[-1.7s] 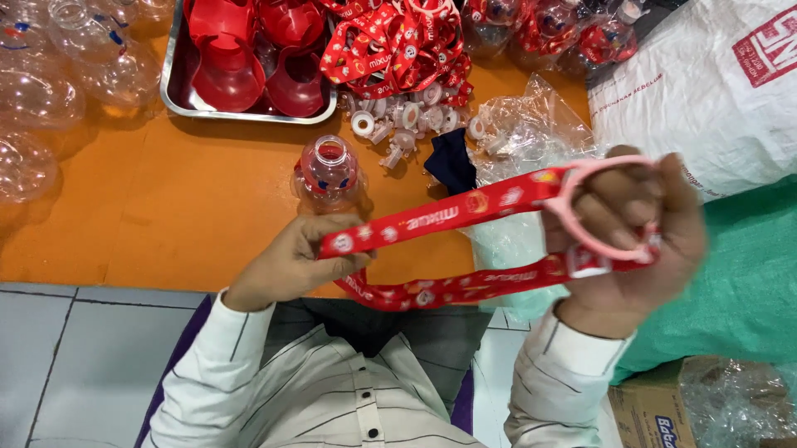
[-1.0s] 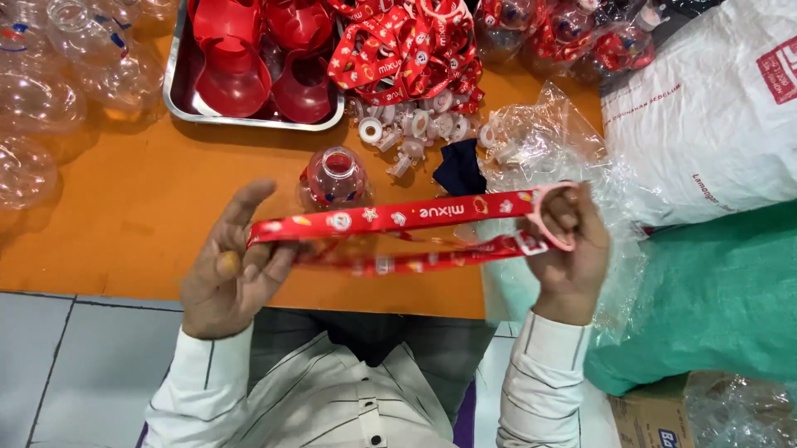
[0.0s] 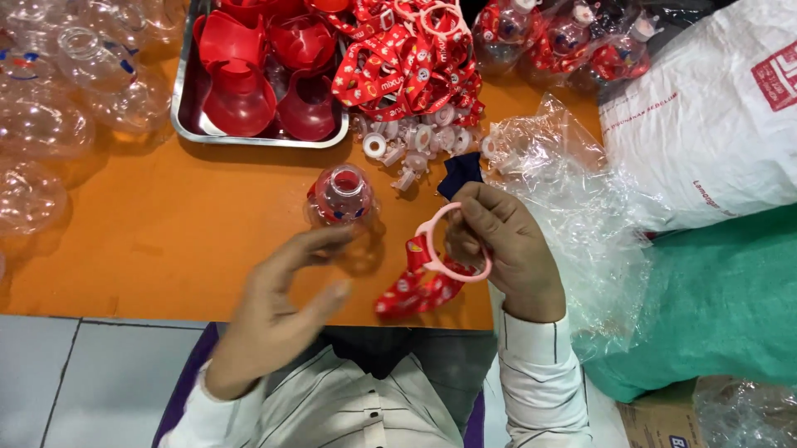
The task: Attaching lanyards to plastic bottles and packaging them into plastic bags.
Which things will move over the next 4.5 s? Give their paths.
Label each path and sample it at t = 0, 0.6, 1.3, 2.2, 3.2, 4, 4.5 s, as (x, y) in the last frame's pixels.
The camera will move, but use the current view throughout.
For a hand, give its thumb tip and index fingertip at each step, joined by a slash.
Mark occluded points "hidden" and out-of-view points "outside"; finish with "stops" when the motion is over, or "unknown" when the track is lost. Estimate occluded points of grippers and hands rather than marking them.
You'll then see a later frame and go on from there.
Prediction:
red printed lanyard with pink ring: (430, 268) (427, 267) (445, 258) (433, 233) (361, 283) (362, 264) (370, 261)
left hand: (348, 284)/(350, 232) (401, 250)/(390, 265) (436, 277)/(433, 252) (269, 251)/(271, 210) (336, 243)/(338, 257) (343, 189)/(340, 204) (333, 179)/(331, 196)
right hand: (466, 206)/(454, 206) (445, 206)/(438, 223) (475, 185)/(464, 204) (601, 153)/(587, 176) (378, 244)/(376, 245) (363, 186)/(376, 197) (369, 167)/(373, 186)

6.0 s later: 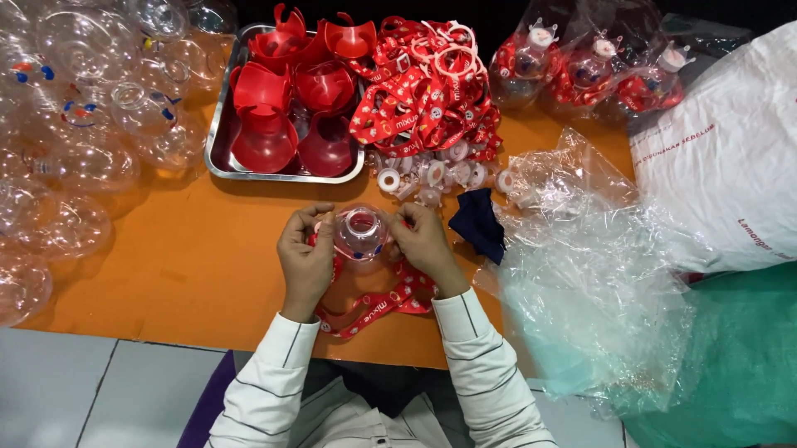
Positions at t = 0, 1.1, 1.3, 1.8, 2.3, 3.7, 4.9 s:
red printed lanyard with pink ring: (371, 299) (366, 304) (361, 304) (356, 293) (351, 284) (366, 285) (366, 288)
clear snowman-shaped plastic bottle: (361, 235) (353, 235) (355, 221) (363, 218) (359, 223) (343, 226) (359, 225)
left hand: (330, 215)/(326, 234) (325, 214)/(331, 233) (331, 204)/(331, 220) (342, 241)/(337, 207) (320, 213)/(321, 225) (368, 256)/(350, 196) (372, 250)/(351, 195)
right hand: (384, 215)/(390, 232) (391, 204)/(386, 224) (353, 265)/(379, 193) (353, 266)/(371, 197) (353, 267)/(368, 199) (369, 219)/(373, 233) (352, 256)/(370, 196)

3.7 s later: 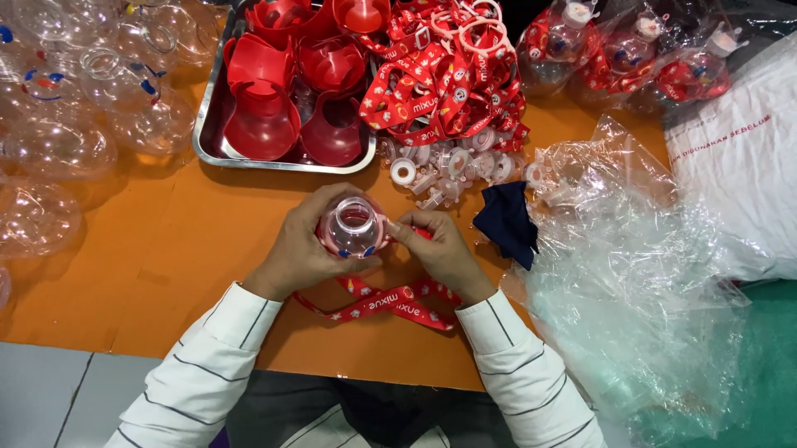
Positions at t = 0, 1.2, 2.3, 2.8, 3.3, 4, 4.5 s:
red printed lanyard with pink ring: (380, 299) (380, 303) (365, 298) (303, 244) (305, 271) (298, 310) (308, 309)
clear snowman-shaped plastic bottle: (352, 228) (372, 227) (382, 227) (379, 225) (377, 235) (383, 239) (383, 239)
left hand: (382, 264)/(362, 192) (387, 257)/(363, 190) (349, 259)/(347, 210) (208, 213)/(191, 190) (223, 259)/(206, 239) (185, 304)/(206, 246) (174, 310)/(204, 244)
right hand: (385, 220)/(388, 236) (364, 265)/(387, 192) (374, 253)/(398, 189) (372, 251)/(396, 187) (371, 259)/(416, 197) (320, 354)/(311, 322) (350, 352)/(331, 339)

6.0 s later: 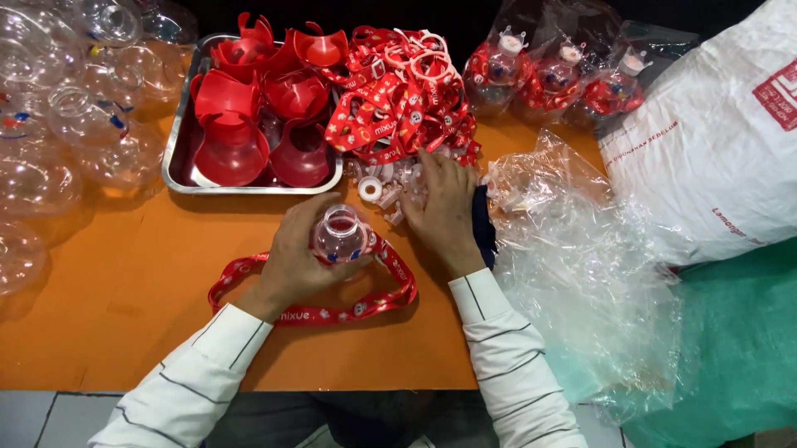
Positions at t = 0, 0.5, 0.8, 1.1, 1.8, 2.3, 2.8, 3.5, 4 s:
clear snowman-shaped plastic bottle: (341, 239) (341, 238) (348, 240) (350, 243) stops
crown-shaped cap with pink center: hidden (427, 179) (396, 197) (363, 225) (352, 225) (354, 226) (359, 229) stops
left hand: (372, 262)/(339, 193) (372, 258)/(341, 196) (373, 265)/(347, 201) (371, 266)/(350, 207) (365, 261)/(351, 209) stops
right hand: (402, 195)/(420, 153) (407, 186)/(427, 154) (395, 205)/(397, 167) (351, 246)/(346, 204) (345, 249)/(355, 183) (338, 253)/(369, 172) (342, 249)/(378, 172) (341, 260)/(385, 166) (359, 240)/(387, 172)

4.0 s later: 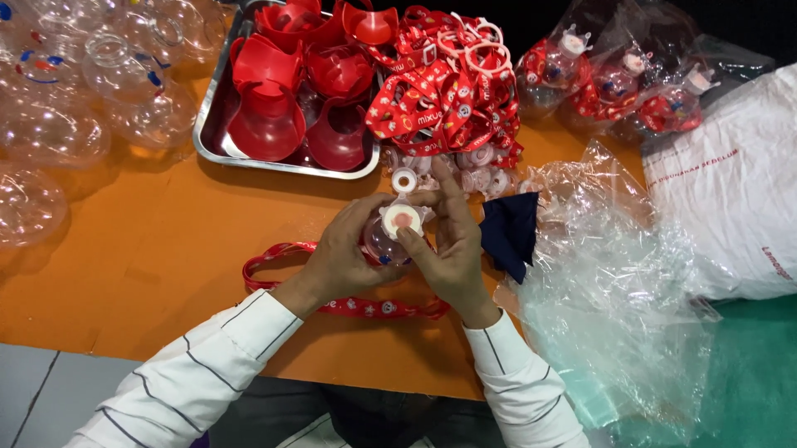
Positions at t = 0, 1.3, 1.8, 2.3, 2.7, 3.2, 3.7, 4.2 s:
red printed lanyard with pink ring: (356, 306) (356, 306) (356, 306) (384, 305) (381, 302) (355, 307) stops
clear snowman-shaped plastic bottle: (391, 236) (395, 239) (394, 237) (382, 280) (367, 266) (368, 236) (371, 239) (382, 247)
crown-shaped cap with pink center: (402, 220) (406, 222) (407, 218) (410, 230) (494, 182) (474, 199) (486, 198) hidden
left hand: (410, 265)/(395, 201) (408, 264)/(395, 202) (410, 264)/(399, 198) (401, 306)/(417, 256) (376, 290)/(402, 237) (383, 273)/(389, 201) (386, 274)/(389, 204) (401, 276)/(393, 209)
right hand: (399, 232)/(439, 163) (381, 238)/(433, 168) (388, 239)/(428, 176) (410, 247)/(415, 180) (474, 187)/(493, 154) (457, 218)/(473, 187) (469, 197)/(482, 183) (504, 200)/(513, 187)

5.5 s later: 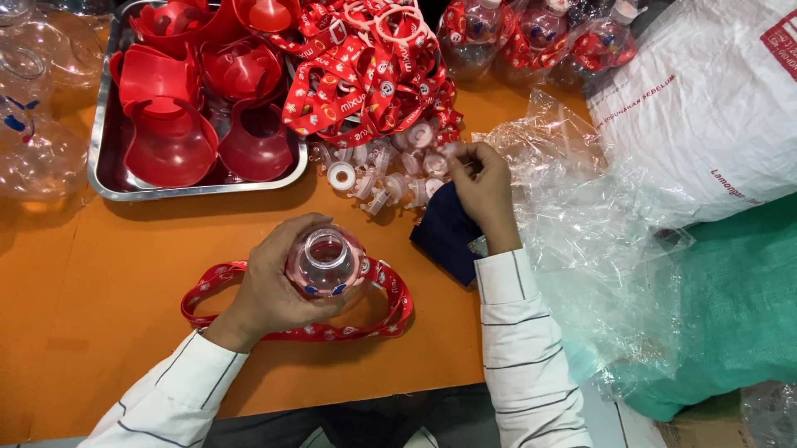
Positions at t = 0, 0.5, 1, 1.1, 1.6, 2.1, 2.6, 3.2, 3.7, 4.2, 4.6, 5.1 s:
crown-shaped cap with white center: hidden hidden hidden hidden hidden hidden hidden (368, 195) (324, 246) (322, 254) (317, 259) (316, 255)
dark navy cloth: (446, 233) (446, 233) (446, 233) (446, 233) (439, 217) (429, 240) stops
right hand: (447, 159)/(450, 156) (412, 158)/(425, 152) (372, 173)/(393, 163) (386, 173)/(390, 159) (348, 176)/(354, 162) (386, 155)/(381, 146) (364, 175)/(380, 170) (377, 182)/(354, 170) (331, 224)/(316, 229) (316, 288)/(292, 231) (324, 292)/(281, 224) (302, 282)/(300, 198)

